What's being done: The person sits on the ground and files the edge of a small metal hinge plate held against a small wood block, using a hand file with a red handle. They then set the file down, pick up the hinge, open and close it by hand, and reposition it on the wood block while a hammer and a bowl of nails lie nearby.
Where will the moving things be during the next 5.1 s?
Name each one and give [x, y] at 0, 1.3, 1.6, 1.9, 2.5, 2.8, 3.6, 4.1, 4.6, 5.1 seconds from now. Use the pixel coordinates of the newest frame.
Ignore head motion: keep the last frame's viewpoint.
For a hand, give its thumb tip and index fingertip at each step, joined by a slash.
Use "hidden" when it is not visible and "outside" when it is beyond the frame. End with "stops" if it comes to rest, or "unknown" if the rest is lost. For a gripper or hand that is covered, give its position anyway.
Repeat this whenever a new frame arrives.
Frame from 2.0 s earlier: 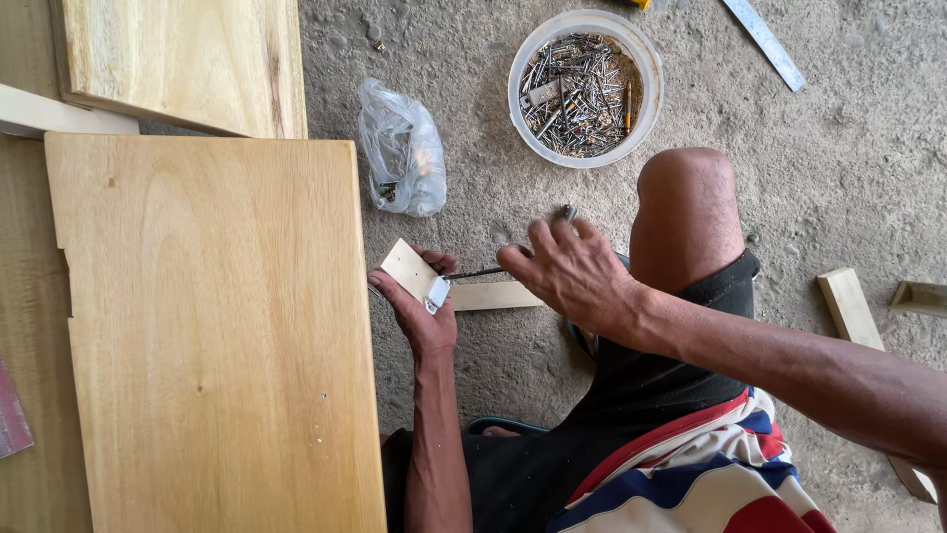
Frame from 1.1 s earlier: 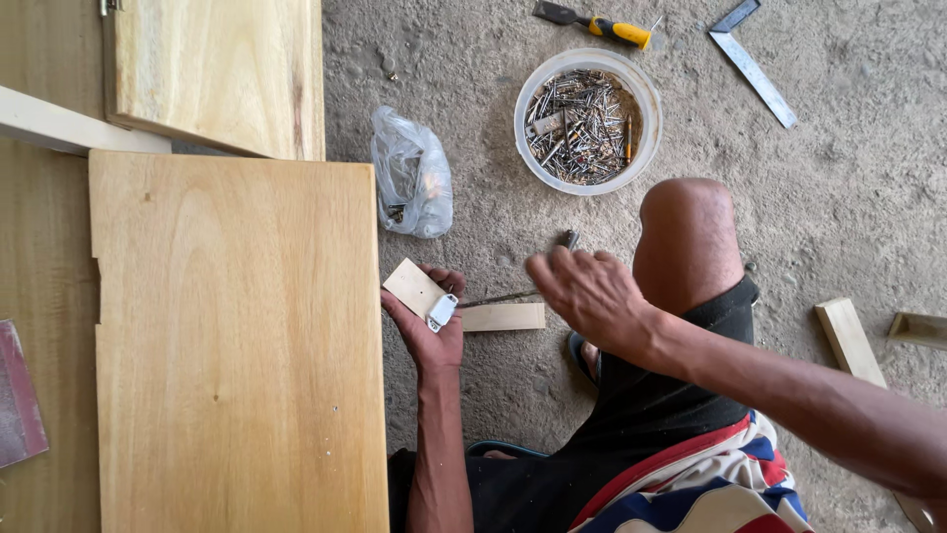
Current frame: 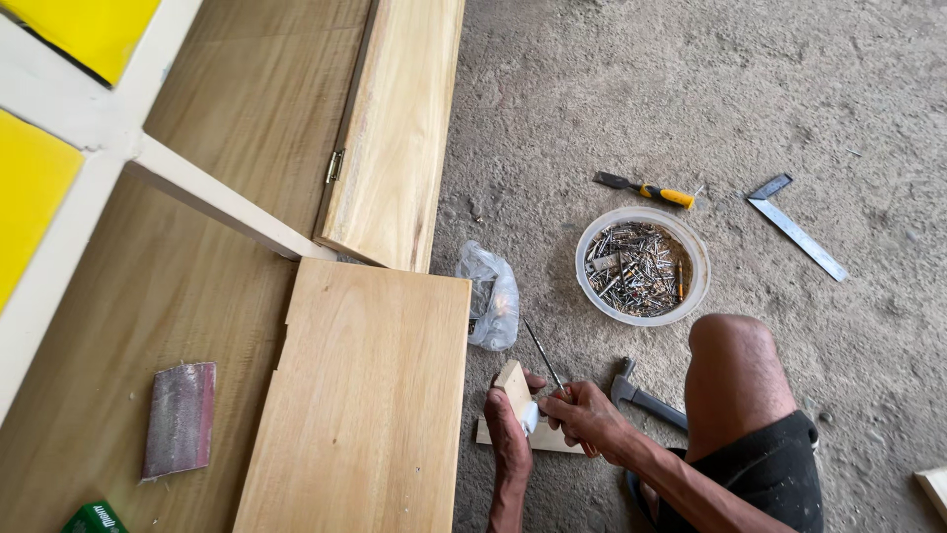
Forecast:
red-handled screwdriver: [559, 385] [573, 382] [560, 386] [557, 397] [554, 394] [560, 392] [571, 346] [576, 346] [545, 334] [549, 325]
small wood block with holes: [513, 392] [492, 364] [479, 363] [469, 370] [470, 369] [477, 367] [489, 346] [495, 339] [500, 337] [513, 328]
small white cabinet catch: [530, 417] [507, 381] [495, 381] [487, 390] [487, 388] [492, 387] [505, 364] [512, 358] [518, 356] [524, 352]
left hand: [489, 395]/[526, 375] [466, 362]/[495, 347] [452, 363]/[486, 345] [439, 370]/[477, 350] [447, 375]/[481, 353] [455, 370]/[486, 351] [466, 341]/[492, 333] [472, 336]/[499, 328] [469, 334]/[503, 323] [499, 334]/[521, 318]
right hand: [544, 399]/[556, 420] [592, 401]/[584, 380] [573, 402]/[571, 385] [569, 408]/[567, 396] [572, 397]/[568, 396] [577, 391]/[584, 406] [581, 345]/[582, 334] [591, 344]/[584, 328] [538, 351]/[549, 366] [531, 343]/[543, 350]

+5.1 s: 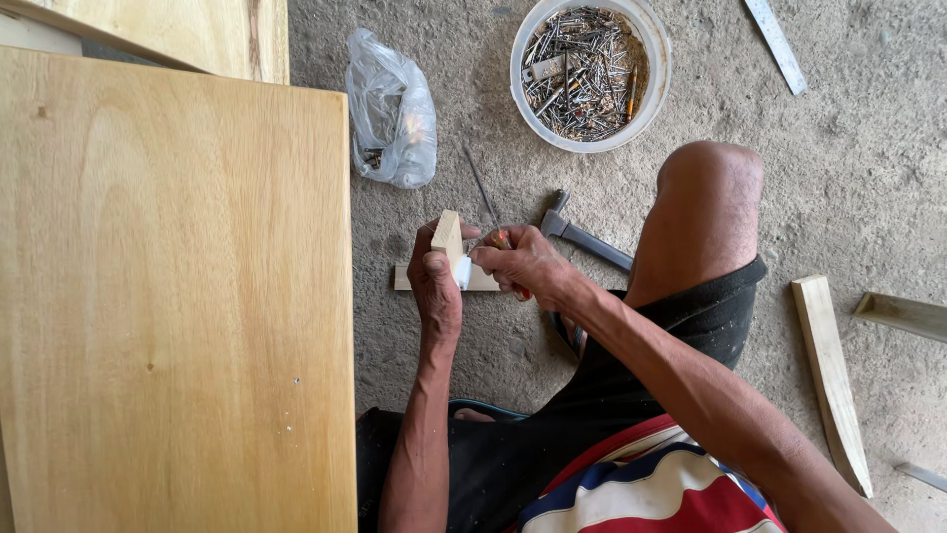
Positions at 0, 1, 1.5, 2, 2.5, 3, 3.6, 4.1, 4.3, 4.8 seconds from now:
red-handled screwdriver: [496, 227] [499, 250] [491, 261] [476, 262] [472, 258] [463, 267] [427, 265] [408, 265] [412, 267] [383, 265]
small wood block with holes: [448, 244] [391, 220] [370, 230] [361, 221] [363, 222] [351, 227] [332, 235] [325, 240] [317, 239] [289, 245]
small white cabinet catch: [463, 271] [408, 241] [385, 245] [376, 249] [384, 247] [375, 251] [355, 259] [347, 264] [340, 264] [310, 265]
left hand: [430, 263]/[458, 222] [358, 209]/[392, 197] [336, 218]/[373, 204] [315, 222]/[367, 191] [317, 223]/[377, 189] [299, 233]/[370, 195] [288, 241]/[349, 209] [277, 246]/[335, 215] [269, 249]/[327, 214] [243, 249]/[287, 215]
right hand: [472, 253]/[487, 259] [519, 275]/[517, 238] [515, 286]/[508, 256] [502, 291]/[495, 259] [492, 284]/[487, 257] [480, 274]/[475, 272] [447, 284]/[439, 265] [420, 275]/[419, 245] [423, 263]/[421, 264] [396, 256]/[400, 266]

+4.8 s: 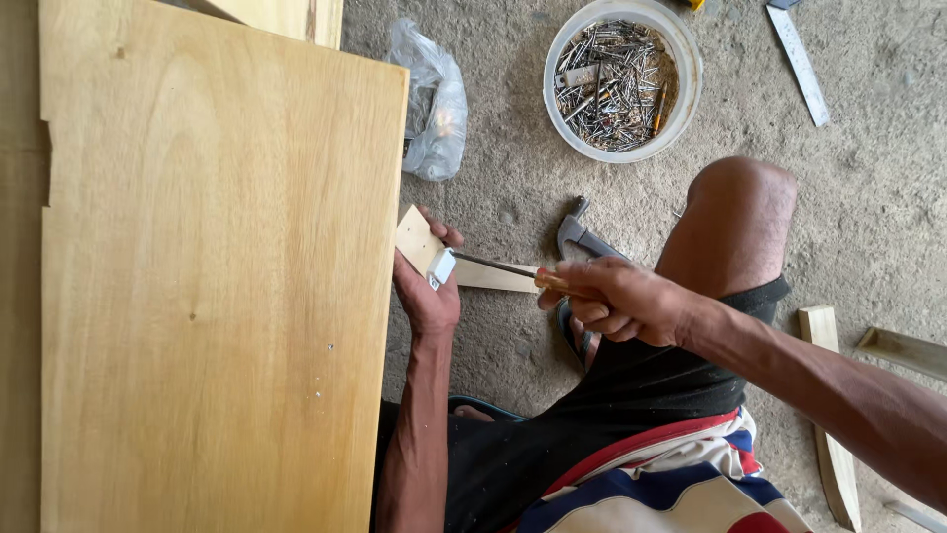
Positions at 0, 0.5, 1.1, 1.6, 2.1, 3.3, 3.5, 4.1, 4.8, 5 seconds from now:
red-handled screwdriver: [533, 275] [521, 271] [511, 266] [497, 266] [476, 256] [455, 242] [457, 245] [464, 227] [455, 222] [454, 224]
small wood block with holes: [422, 244] [415, 242] [407, 243] [399, 243] [397, 242] [392, 236] stops
small white cabinet catch: [441, 268] [434, 264] [423, 266] [421, 266] [420, 263] [414, 258] [418, 257] stops
left hand: [378, 245]/[418, 211] [375, 239]/[407, 209] [364, 241]/[394, 209] [357, 241]/[397, 212] [356, 236]/[399, 211] [353, 235]/[398, 211] [352, 233]/[394, 207] stops
right hand: [556, 267]/[547, 277] [543, 264]/[530, 295] [543, 262]/[522, 282] [508, 292]/[507, 264] [486, 295]/[482, 263] [445, 255]/[437, 229] [450, 261]/[455, 227] [447, 258]/[452, 209] [451, 248]/[447, 206] [452, 226]/[454, 206]

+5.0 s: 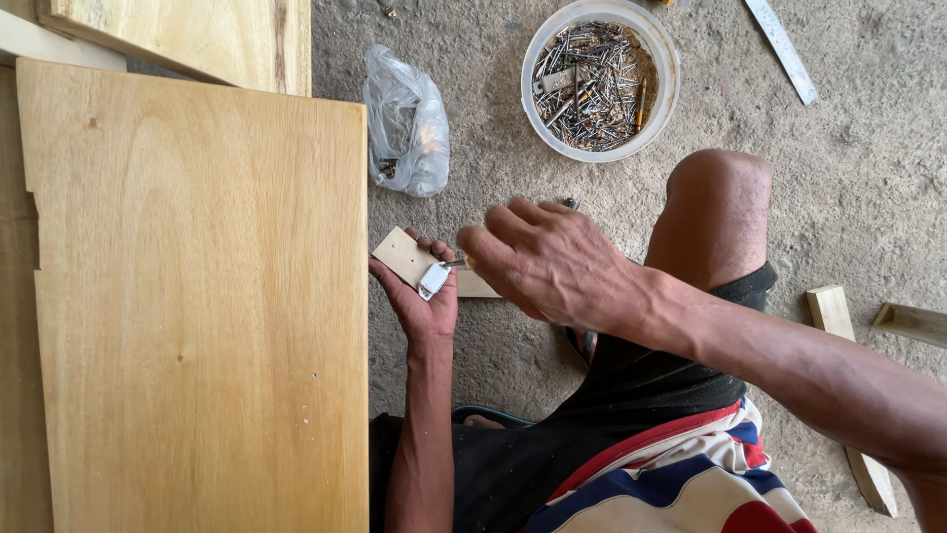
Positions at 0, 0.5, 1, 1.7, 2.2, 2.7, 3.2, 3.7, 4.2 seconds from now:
red-handled screwdriver: [476, 261] [520, 230] [560, 198] [522, 240] [502, 267] [504, 277] [512, 251] [496, 252] [451, 241]
small wood block with holes: [407, 259] [431, 245] [466, 209] [420, 217] [416, 217] [420, 213] [441, 220] [418, 225] [400, 227]
small white cabinet catch: [434, 280] [451, 267] [482, 223] [439, 236] [435, 245] [436, 240] [455, 245] [438, 248] [422, 248]
left hand: [367, 261]/[411, 232] [388, 242]/[431, 220] [452, 189]/[459, 190] [382, 209]/[420, 192] [375, 208]/[424, 192] [388, 206]/[430, 191] [416, 214]/[451, 211] [387, 220]/[425, 208] [360, 229]/[402, 206]
right hand: [474, 262]/[474, 240] [547, 241]/[525, 229] [577, 191]/[552, 188] [553, 259]/[536, 242] [523, 287]/[508, 263] [522, 294]/[520, 285] [533, 263]/[517, 238] [525, 264]/[510, 250] [464, 262]/[475, 219]

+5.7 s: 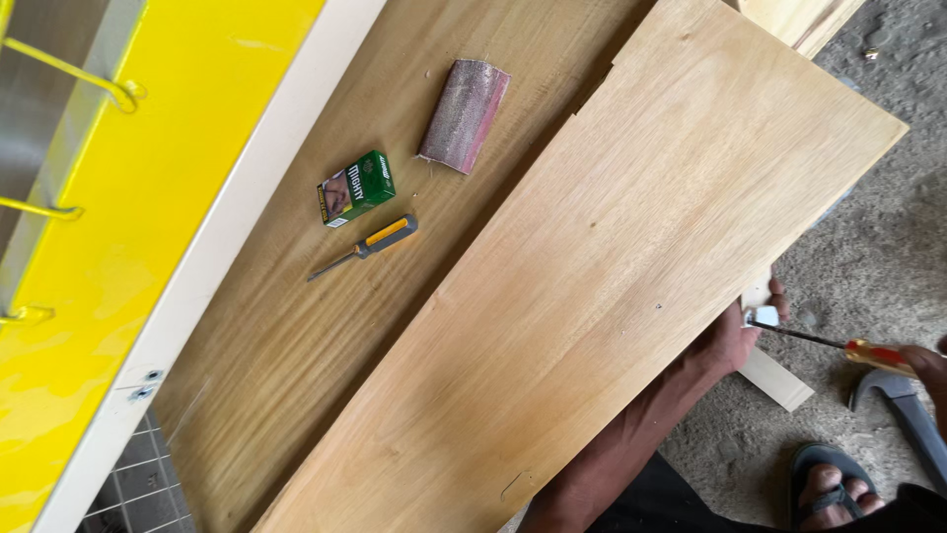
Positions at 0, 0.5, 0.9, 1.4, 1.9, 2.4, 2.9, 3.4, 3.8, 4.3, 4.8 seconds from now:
red-handled screwdriver: hidden [927, 284] outside [927, 299] [935, 298] outside outside [943, 303] [928, 294] outside [922, 343]
small wood block with holes: [756, 292] [773, 253] [774, 257] [776, 259] [776, 258] [776, 258] [803, 250] [808, 243] [773, 228] [794, 218] [771, 211]
small white cabinet catch: [762, 317] [784, 285] [786, 293] [787, 295] [787, 294] [788, 293] [810, 285] [807, 272] [776, 254] [798, 256] [778, 242]
left hand: [740, 254]/[782, 263] [747, 227]/[792, 230] [738, 233]/[792, 242] [736, 234]/[793, 242] [737, 231]/[794, 240] [738, 231]/[793, 239] [826, 231]/[804, 235] [840, 247]/[803, 219] [755, 203]/[792, 209] [795, 235]/[802, 214] [782, 246]/[764, 198]

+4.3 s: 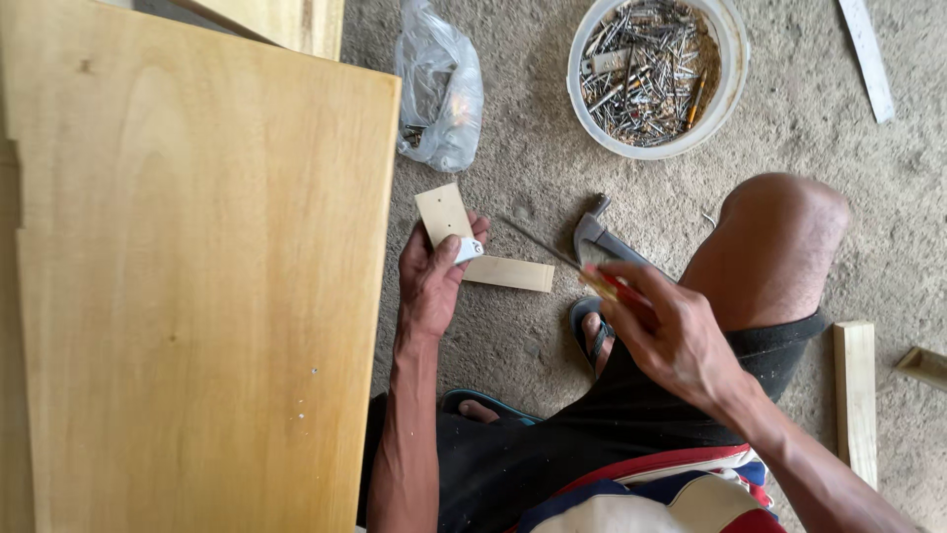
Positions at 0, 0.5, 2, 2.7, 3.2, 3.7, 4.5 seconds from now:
red-handled screwdriver: [582, 271] [555, 325] [623, 260] [500, 246] [497, 254] [487, 274] [515, 336]
small wood block with holes: [445, 219] [418, 234] [483, 228] [458, 244] [472, 246] [458, 253] [406, 256]
small white cabinet catch: [468, 250] [439, 258] hidden [485, 270] [485, 272] [475, 281] [419, 288]
left hand: [453, 238]/[452, 208] [441, 268]/[410, 218] [501, 235]/[467, 216] [443, 245]/[467, 241] [441, 236]/[487, 247] [418, 245]/[475, 247] [371, 250]/[425, 257]
right hand: [605, 306]/[604, 267] [586, 366]/[581, 318] [646, 294]/[640, 261] [478, 288]/[482, 253] [479, 297]/[491, 245] [481, 303]/[485, 271] [551, 366]/[536, 331]

